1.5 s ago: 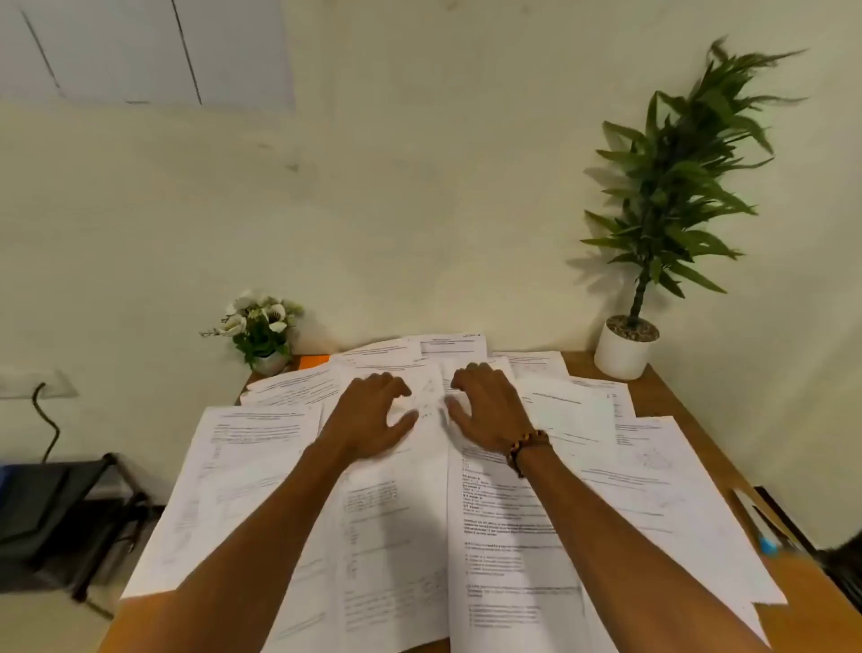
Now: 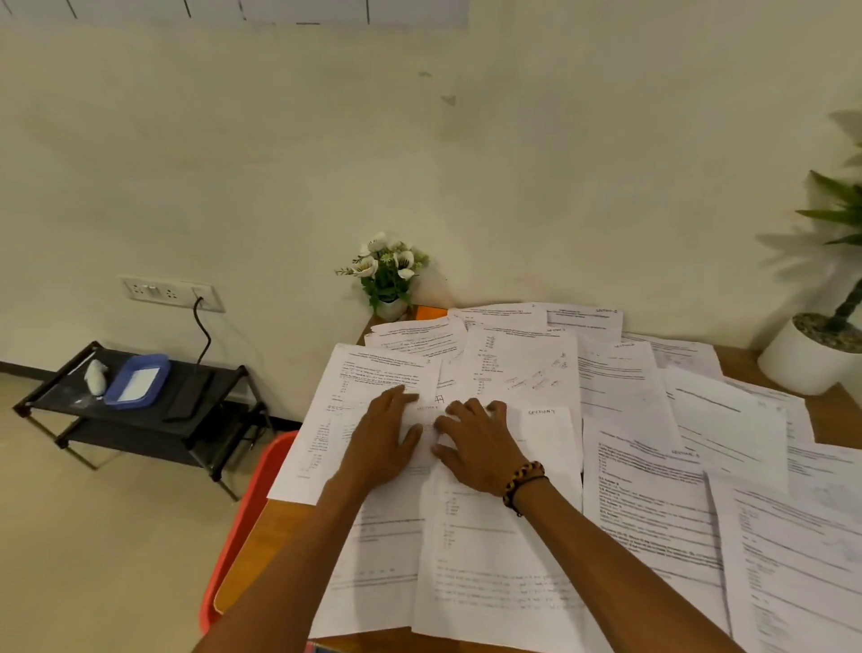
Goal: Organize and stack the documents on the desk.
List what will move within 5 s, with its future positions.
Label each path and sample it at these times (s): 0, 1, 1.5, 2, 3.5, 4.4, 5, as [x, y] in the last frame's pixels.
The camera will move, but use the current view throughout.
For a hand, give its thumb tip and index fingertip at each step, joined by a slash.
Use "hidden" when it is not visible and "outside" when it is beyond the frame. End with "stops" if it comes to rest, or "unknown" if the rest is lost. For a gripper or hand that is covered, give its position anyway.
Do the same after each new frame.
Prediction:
worksheet with grid diagram: [411, 342] [411, 342] [415, 336] [416, 301] [490, 435] [493, 503] [480, 497]
worksheet with handwritten paragraph: [498, 532] [495, 476] stops
left hand: [421, 423]/[413, 392] [466, 420]/[467, 381] [465, 420]/[465, 381] [463, 423]/[463, 383] [382, 350]/[420, 357] [507, 394]/[500, 385] [518, 404]/[516, 393]
right hand: [436, 443]/[442, 431] [457, 347]/[463, 329] [454, 324]/[461, 320] [472, 245]/[462, 245] [518, 327]/[537, 350] [562, 383]/[556, 404] [575, 383]/[581, 377]

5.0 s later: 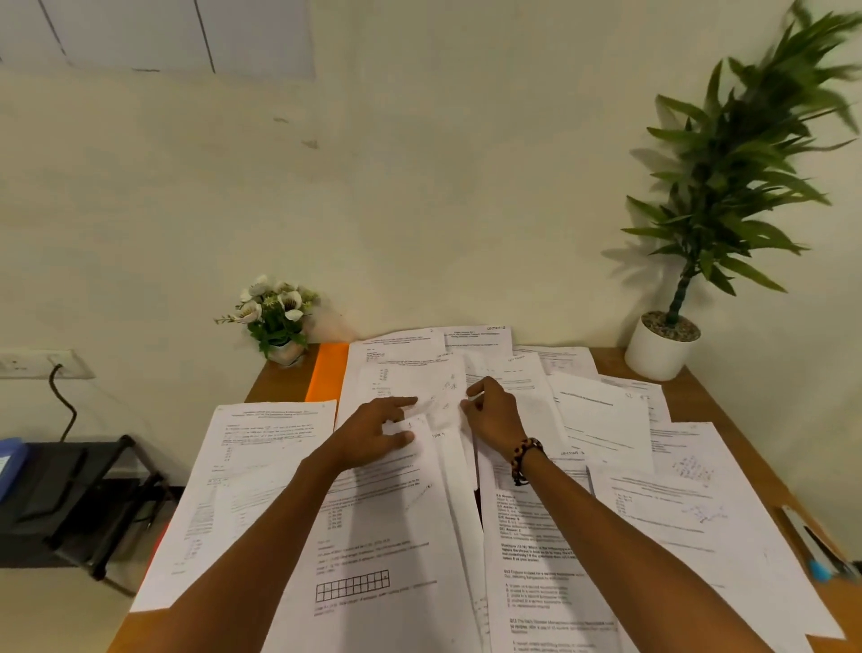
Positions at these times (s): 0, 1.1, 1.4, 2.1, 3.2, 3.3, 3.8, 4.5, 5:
worksheet with grid diagram: [380, 539] [433, 479] [434, 474] [456, 485] [498, 428] [508, 419] [504, 387] [432, 439] [450, 481]
white printed question sheet: [519, 397] [519, 397] [519, 397] [519, 397] hidden hidden [509, 437] hidden hidden
pale greenish printed sheet: [602, 424] [602, 424] [602, 424] [605, 425] [627, 393] [627, 393] [627, 393] [627, 393] [595, 412]
left hand: [414, 433]/[412, 422] [458, 406]/[461, 382] [463, 398]/[463, 383] [495, 407]/[497, 396] [493, 343]/[482, 341] [500, 333]/[485, 340] [512, 298]/[495, 299] [460, 345]/[458, 348] [488, 400]/[484, 375]
right hand: [467, 402]/[473, 396] [501, 361]/[500, 349] [515, 379]/[505, 360] [539, 421]/[540, 404] [529, 364]/[526, 375] [536, 353]/[544, 375] [522, 345]/[523, 346] [486, 363]/[494, 388] [544, 410]/[554, 403]

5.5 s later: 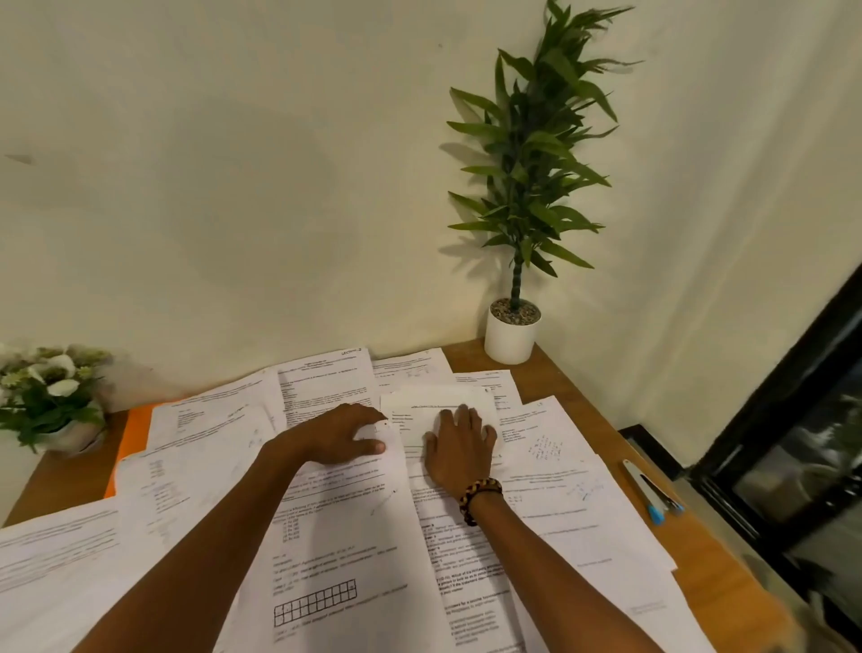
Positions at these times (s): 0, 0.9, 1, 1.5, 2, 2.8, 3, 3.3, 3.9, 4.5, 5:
worksheet with grid diagram: [343, 545] [402, 555] [400, 562] [380, 589] [409, 607] [407, 599] [407, 597] [413, 592] [409, 556] [355, 503] [344, 501]
sheet with dense bold text: [465, 572] [465, 572] [465, 572] [465, 572] [465, 572] [512, 618] [499, 626] hidden hidden hidden hidden
worksheet with sparse printed lines: [593, 552] [631, 590] [633, 598] [637, 616] [623, 622] [636, 621] stops
pale greenish printed sheet: [438, 424] [443, 457] stops
left hand: [383, 443]/[383, 415] [455, 456]/[446, 426] [457, 461]/[447, 430] [430, 473]/[425, 461] [446, 493]/[424, 463] [413, 475]/[399, 444] [408, 466]/[399, 440] [414, 459]/[410, 459] [406, 418]/[398, 412] [367, 366]/[357, 371] [363, 360]/[350, 371]
right hand: [429, 434]/[443, 420] [477, 465]/[486, 437] [484, 461]/[480, 440] [491, 489]/[493, 484] [464, 483]/[477, 458] [464, 470]/[464, 478] [450, 473]/[450, 490] [431, 463]/[445, 490] [419, 483]/[419, 465] [429, 462]/[431, 498] [422, 472]/[436, 503]

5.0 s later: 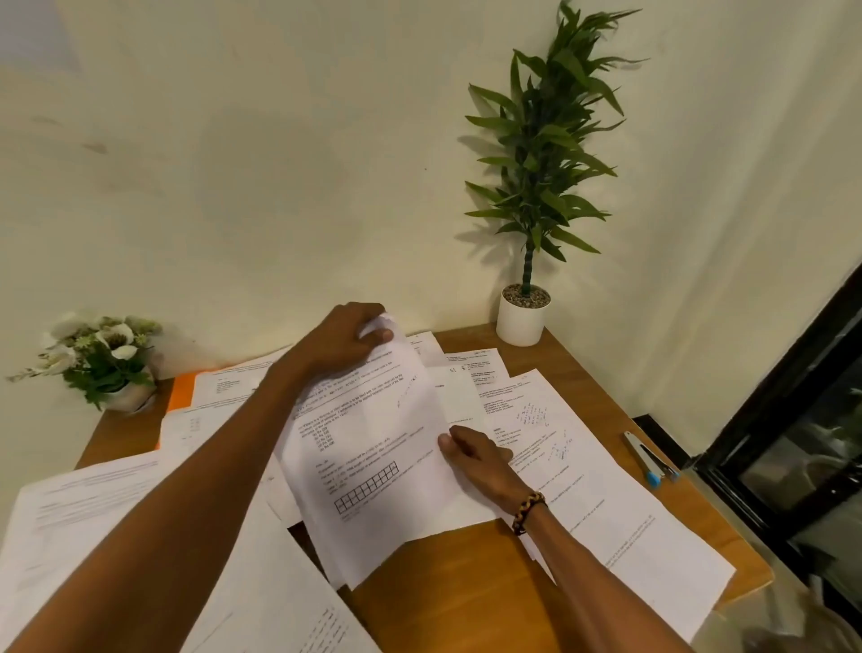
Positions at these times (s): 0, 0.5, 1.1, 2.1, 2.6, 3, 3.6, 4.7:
worksheet with grid diagram: [370, 451] [406, 428] [438, 532] [459, 527] [461, 515] [455, 516] [459, 516] [433, 376]
printed sheet with bold paragraphs: [482, 368] [482, 368] [482, 368] [482, 368] [482, 368] [483, 374] [486, 347] hidden
worksheet with blue scribbles: [532, 411] [532, 411] [532, 411] [598, 397] [511, 435] stops
worksheet with sparse printed lines: [620, 532] [620, 532] [635, 543] [634, 537] [567, 526] stops
left hand: [388, 329]/[377, 338] [411, 320]/[417, 326] [451, 427]/[440, 411] [475, 427]/[476, 407] [470, 418]/[471, 394] [467, 418]/[469, 395] [460, 418]/[463, 398] [393, 284]/[372, 262]
right hand: [439, 429]/[451, 459] [495, 408]/[479, 400] [489, 452]/[496, 438] [485, 405]/[492, 394] [482, 392]/[497, 378] [495, 373]/[495, 370] [523, 301]/[521, 290] [412, 308]/[408, 288]

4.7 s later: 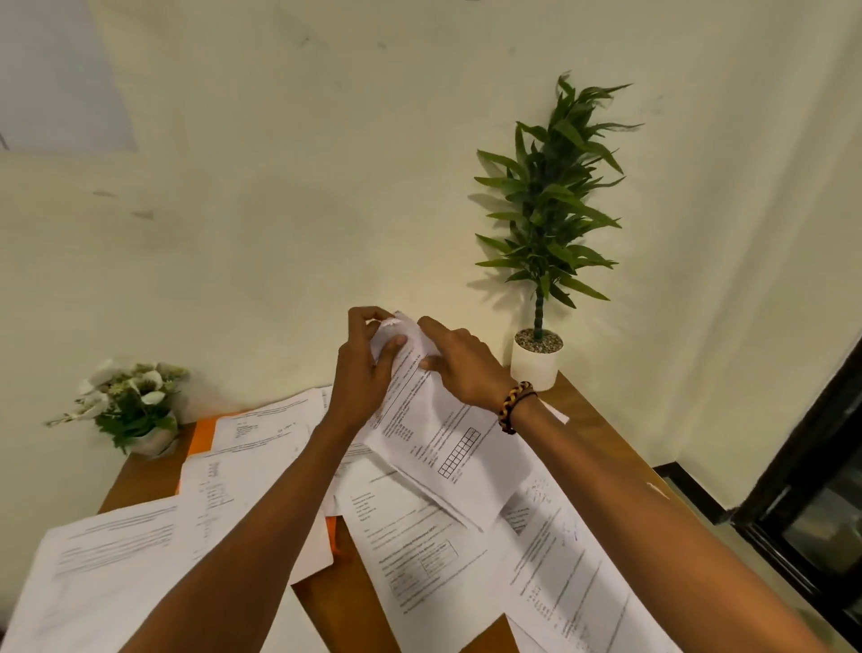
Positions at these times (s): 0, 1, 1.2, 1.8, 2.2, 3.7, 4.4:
worksheet with grid diagram: [444, 424] [407, 398] [411, 399] [413, 495] [397, 539] [445, 590] [448, 596]
worksheet with blue scribbles: [509, 496] [509, 496] [509, 496] [509, 496] [509, 496] [534, 494] [535, 443]
left hand: [405, 335]/[386, 314] [394, 389]/[387, 379] [395, 400]/[394, 395] [375, 428]/[360, 383] [365, 434]/[358, 445] [446, 487]/[445, 470] [445, 486]/[442, 469]
right hand: [424, 356]/[420, 338] [421, 379]/[427, 360] [422, 397]/[429, 383] [413, 463]/[431, 442] [408, 465]/[409, 479] [528, 479]/[532, 460] [562, 380]/[565, 381]

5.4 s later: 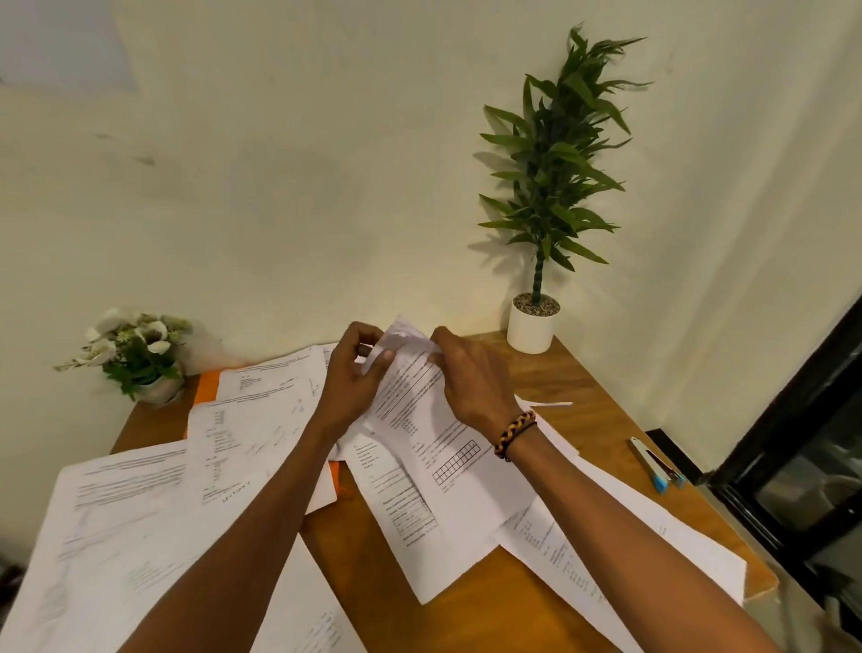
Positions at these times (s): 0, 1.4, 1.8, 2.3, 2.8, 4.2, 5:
worksheet with grid diagram: [444, 431] [369, 375] [391, 381] [392, 394] [390, 465] [352, 494] [343, 485]
worksheet with handwritten paragraph: [249, 586] [249, 586] [249, 586] [249, 586] [249, 586] [249, 586] [262, 643]
worksheet with diagonal handwriting: [253, 444] [253, 444] [253, 444] [253, 444] [253, 444] hidden [299, 384]
left hand: [392, 349]/[384, 340] [325, 363]/[329, 356] [360, 379]/[364, 368] [350, 365]/[348, 354] [343, 431]/[342, 418] [307, 498]/[299, 520] [217, 496]/[210, 476]
right hand: [441, 355]/[440, 354] [400, 353]/[399, 335] [401, 381]/[406, 362] [425, 369]/[414, 357] [402, 423]/[402, 407] [377, 435]/[375, 416] [361, 429]/[361, 416]

